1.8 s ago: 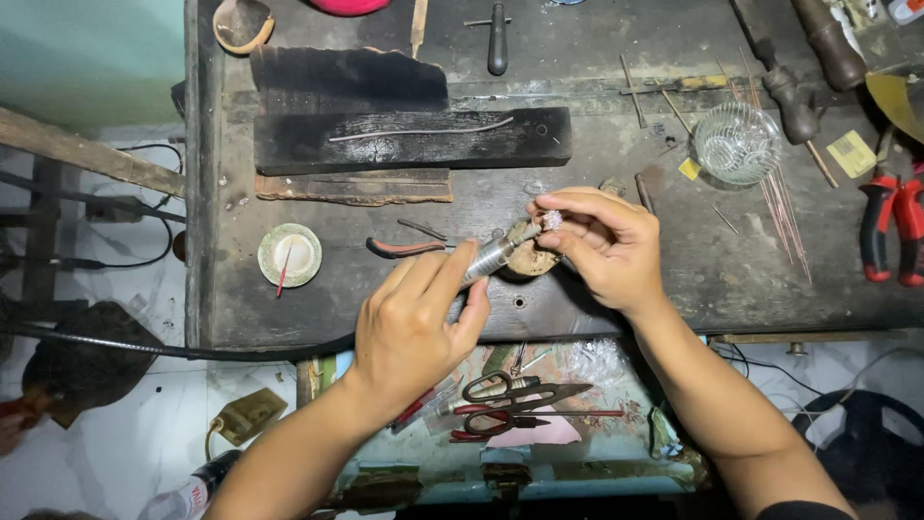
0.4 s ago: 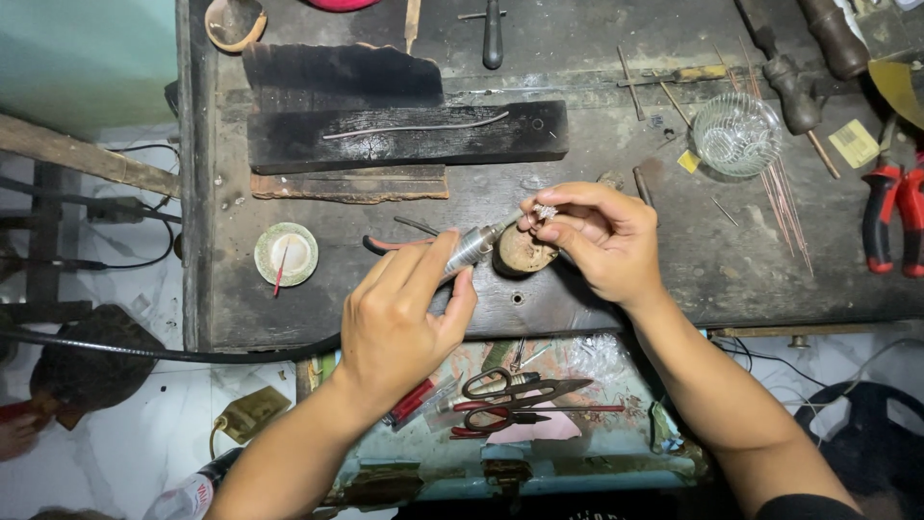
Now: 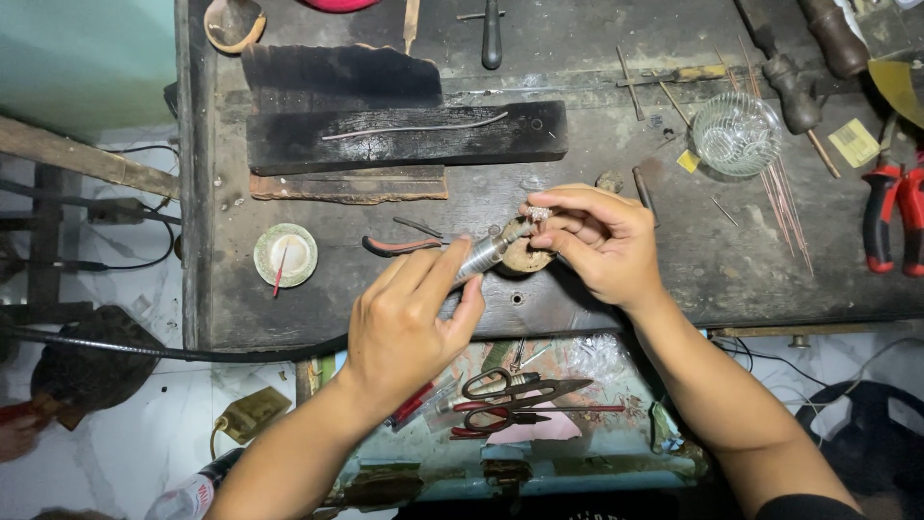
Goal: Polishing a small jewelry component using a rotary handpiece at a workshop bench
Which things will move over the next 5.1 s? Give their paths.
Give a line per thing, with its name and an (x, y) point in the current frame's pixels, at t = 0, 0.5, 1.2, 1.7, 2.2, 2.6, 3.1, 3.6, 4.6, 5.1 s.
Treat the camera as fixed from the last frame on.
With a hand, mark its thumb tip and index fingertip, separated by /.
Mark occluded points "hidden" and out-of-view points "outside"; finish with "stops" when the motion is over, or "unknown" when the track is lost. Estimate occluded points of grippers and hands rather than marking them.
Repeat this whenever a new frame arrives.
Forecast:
right hand: (535, 234)/(539, 200) (533, 230)/(537, 195) (534, 226)/(535, 194) (536, 227)/(533, 195) (535, 226)/(531, 195) (533, 228)/(530, 196) (539, 232)/(537, 202) (538, 234)/(536, 204) (539, 229)/(562, 176) (534, 235)/(537, 198)

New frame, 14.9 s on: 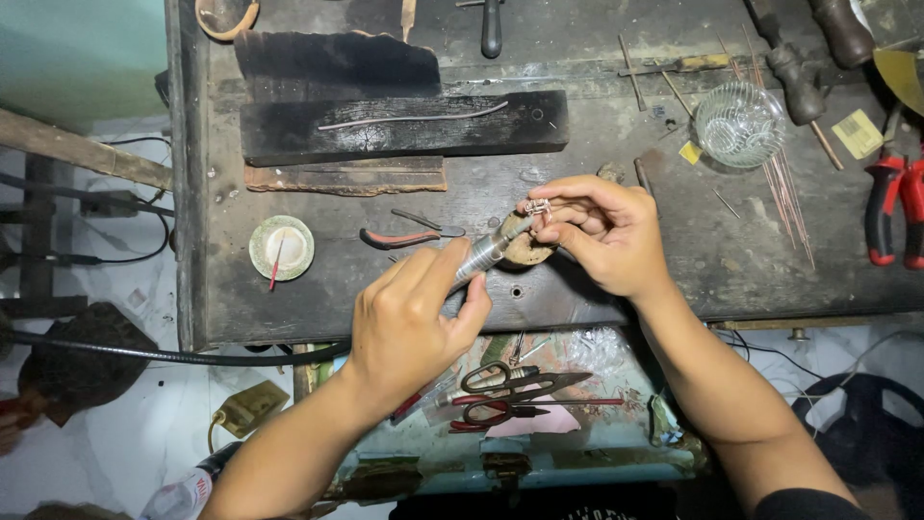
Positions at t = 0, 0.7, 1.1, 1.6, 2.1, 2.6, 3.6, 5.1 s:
right hand: (540, 230)/(540, 194) (535, 223)/(537, 190) (557, 205)/(561, 186) (547, 218)/(562, 209) (537, 222)/(553, 215) (542, 223)/(555, 220) (536, 225)/(552, 225) (534, 227)/(548, 221)

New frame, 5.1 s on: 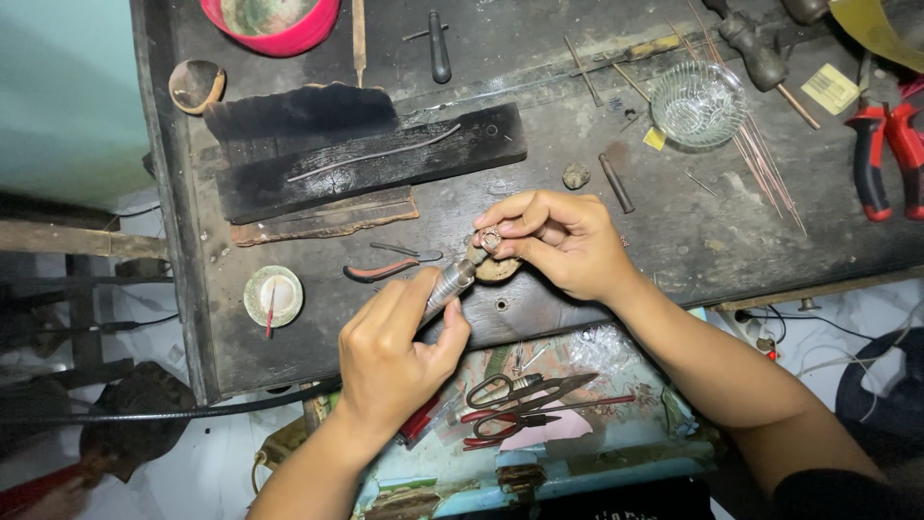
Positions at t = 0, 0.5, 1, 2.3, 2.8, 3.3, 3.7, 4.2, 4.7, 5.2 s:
small ornate metal ring: (489, 240) (489, 241) (490, 242) (490, 244) (501, 229) (515, 196) (494, 233) (493, 239) stops
right hand: (492, 245)/(504, 237) (491, 246)/(503, 238) (493, 246)/(505, 238) (493, 246)/(504, 241) (500, 239)/(505, 188) (520, 200)/(516, 178) (498, 238)/(498, 219) stops

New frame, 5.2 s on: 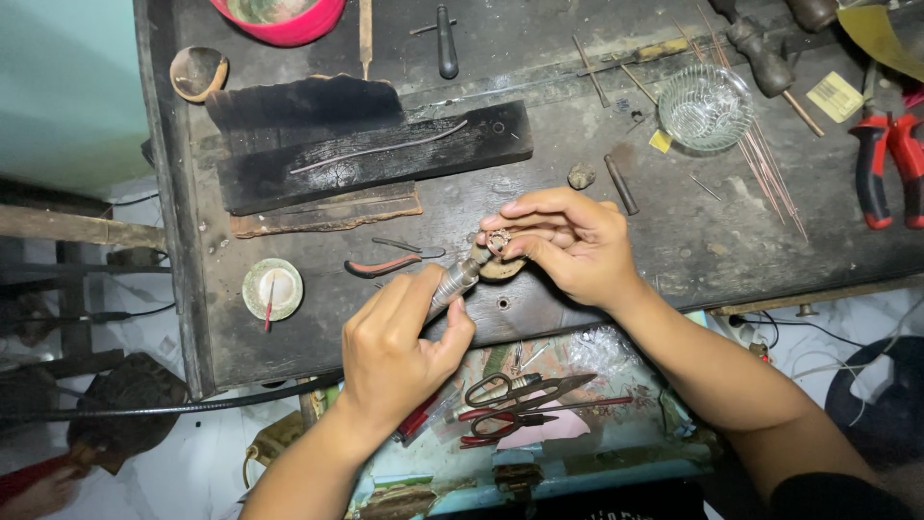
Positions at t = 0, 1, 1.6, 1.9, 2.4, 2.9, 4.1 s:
silver rotary handpiece: (456, 283) (451, 281) (444, 281) (442, 282) (440, 281) (428, 279) (450, 280)
left hand: (449, 298)/(446, 280) (447, 298)/(441, 279) (441, 303)/(432, 280) (439, 302)/(431, 281) (439, 302)/(430, 279) (429, 300)/(421, 277) (450, 300)/(442, 276)
right hand: (503, 243)/(507, 211) (507, 242)/(511, 210) (507, 240)/(512, 205) (513, 238)/(519, 201) (512, 237)/(519, 201) (515, 238)/(528, 200) (506, 241)/(516, 228)

